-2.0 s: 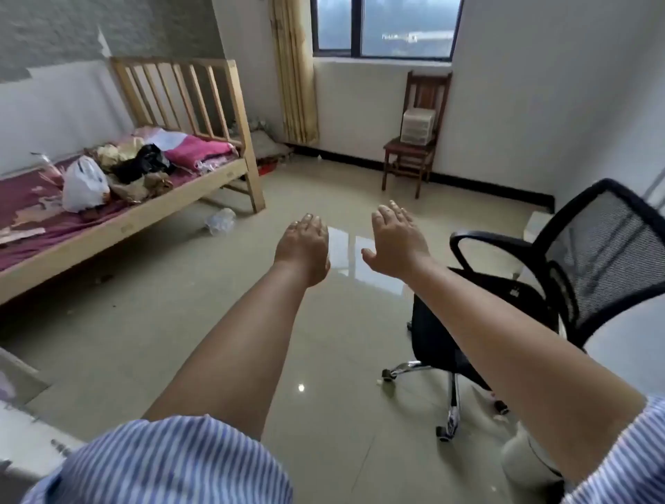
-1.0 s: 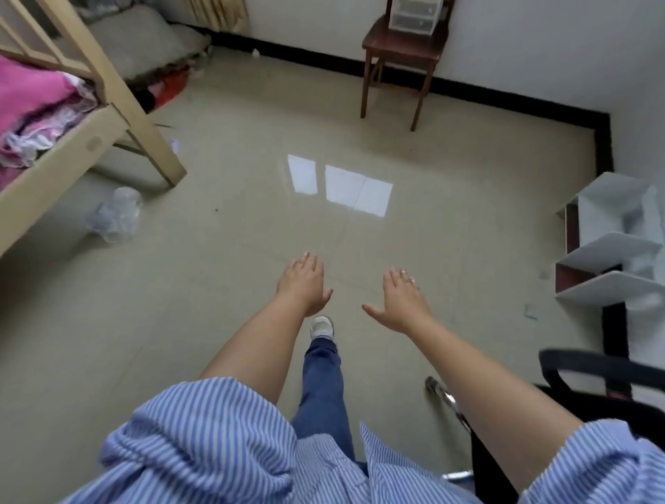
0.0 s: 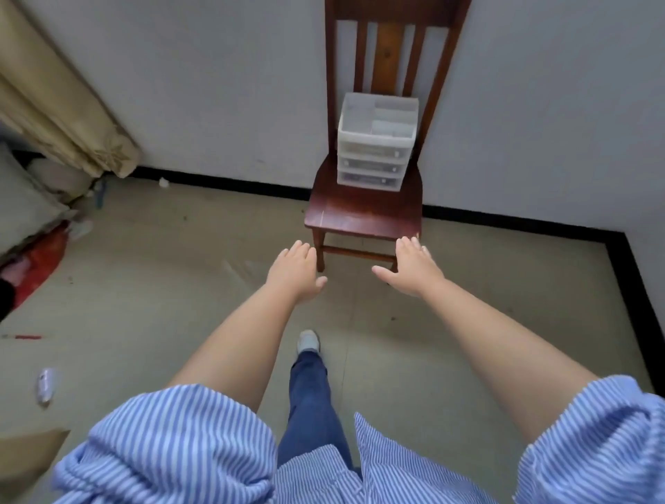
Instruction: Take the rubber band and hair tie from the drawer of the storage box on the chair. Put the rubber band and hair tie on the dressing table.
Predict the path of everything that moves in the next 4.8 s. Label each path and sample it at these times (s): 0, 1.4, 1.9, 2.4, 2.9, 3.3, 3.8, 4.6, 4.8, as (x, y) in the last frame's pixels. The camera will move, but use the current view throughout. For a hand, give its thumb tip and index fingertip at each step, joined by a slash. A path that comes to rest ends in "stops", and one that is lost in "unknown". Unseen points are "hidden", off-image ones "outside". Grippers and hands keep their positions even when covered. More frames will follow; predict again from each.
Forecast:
yellow rubber band: hidden (354, 152) (345, 159) (354, 155) (348, 137) (406, 150) (330, 388) hidden hidden
white ruffled hair tie: hidden (389, 159) (396, 163) (373, 184) (368, 153) (424, 156) (362, 502) hidden hidden
clear plastic storage box drawer: (369, 181) (373, 158) (372, 138) (372, 138) (372, 129) (371, 123) hidden hidden hidden
left hand: (323, 273)/(309, 246) (345, 153)/(348, 139) (351, 164)/(354, 160) (348, 153)/(350, 151) (342, 131)/(343, 131) (404, 139)/(408, 148) (409, 452)/(407, 461) unknown
right hand: (373, 267)/(400, 239) (372, 174)/(371, 172) (380, 170)/(383, 169) (372, 188)/(369, 189) (371, 153)/(370, 157) (427, 159)/(428, 163) outside unknown

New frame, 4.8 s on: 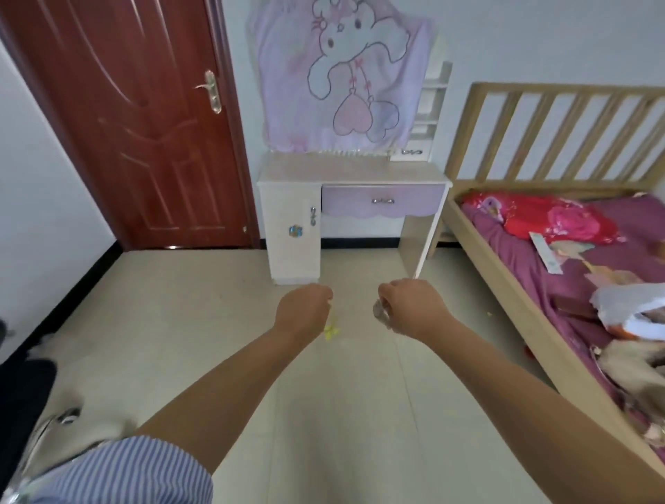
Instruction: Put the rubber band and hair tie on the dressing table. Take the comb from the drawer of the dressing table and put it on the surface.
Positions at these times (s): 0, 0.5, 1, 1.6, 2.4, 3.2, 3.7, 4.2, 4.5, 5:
yellow rubber band: (330, 330) (307, 201) (289, 184) (277, 171) stops
white ruffled hair tie: (380, 310) (335, 190) (309, 160) (295, 171) stops
wooden drawer with lilac front: (382, 201) (382, 201) (382, 201) (382, 201) (382, 201) (389, 210) (389, 215) (388, 220) stops
teal wide-tooth comb: hidden hidden hidden hidden hidden (369, 199) (369, 199) (368, 211) (381, 195) (402, 206)
teal rat-tail comb: hidden hidden hidden hidden hidden (378, 180) (378, 180) (378, 180) (378, 180) (386, 192)
left hand: (319, 298)/(325, 297) (304, 186)/(303, 189) (280, 156)/(279, 159) (277, 172)/(278, 176) (330, 184)/(330, 182) (356, 200)/(352, 206) (353, 219)/(353, 214) (354, 197)/(349, 208) (347, 199)/(343, 203) (368, 207)/(367, 207)
right hand: (387, 302)/(387, 300) (335, 184)/(337, 185) (311, 153)/(309, 152) (303, 179)/(298, 174) (377, 203)/(374, 196) (387, 221)/(387, 220) (382, 202)/(383, 204) (371, 215)/(370, 216) (379, 203)/(380, 202) (396, 211)/(395, 213)

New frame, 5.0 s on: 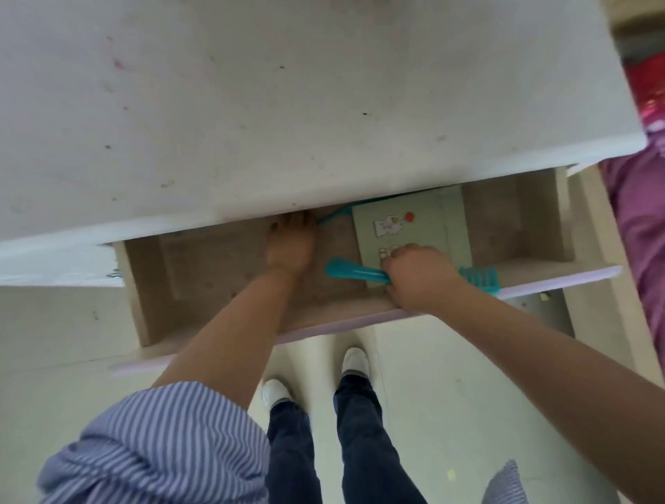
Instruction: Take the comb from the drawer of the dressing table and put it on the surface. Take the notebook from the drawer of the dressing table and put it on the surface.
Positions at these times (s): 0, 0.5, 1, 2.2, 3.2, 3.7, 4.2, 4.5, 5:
wooden drawer with lilac front: (359, 275) (359, 275) (359, 275) (359, 275) (359, 275) (359, 275) (360, 273) (358, 257) (348, 216)
teal wide-tooth comb: (412, 276) (370, 256) (136, 158) (86, 119) stops
teal rat-tail comb: (351, 207) (271, 257) outside (22, 130) stops
light green notebook: (412, 231) (412, 231) (412, 231) (411, 237) (252, 190) (276, 72) stops
left hand: (299, 227)/(299, 210) (234, 276)/(229, 288) (14, 190)/(30, 195) (369, 267)/(366, 268) (170, 229)/(186, 235) (198, 214)/(179, 193) (297, 333)/(263, 278) (287, 284)/(230, 244) (275, 187)/(220, 189)
right hand: (390, 276)/(388, 268) (359, 264)/(350, 253) (187, 180)/(139, 160) (428, 242)/(454, 233) (319, 184)/(331, 191) (261, 169)/(251, 174) (435, 324)/(386, 268) (418, 295)/(398, 197) (404, 230)/(402, 147)

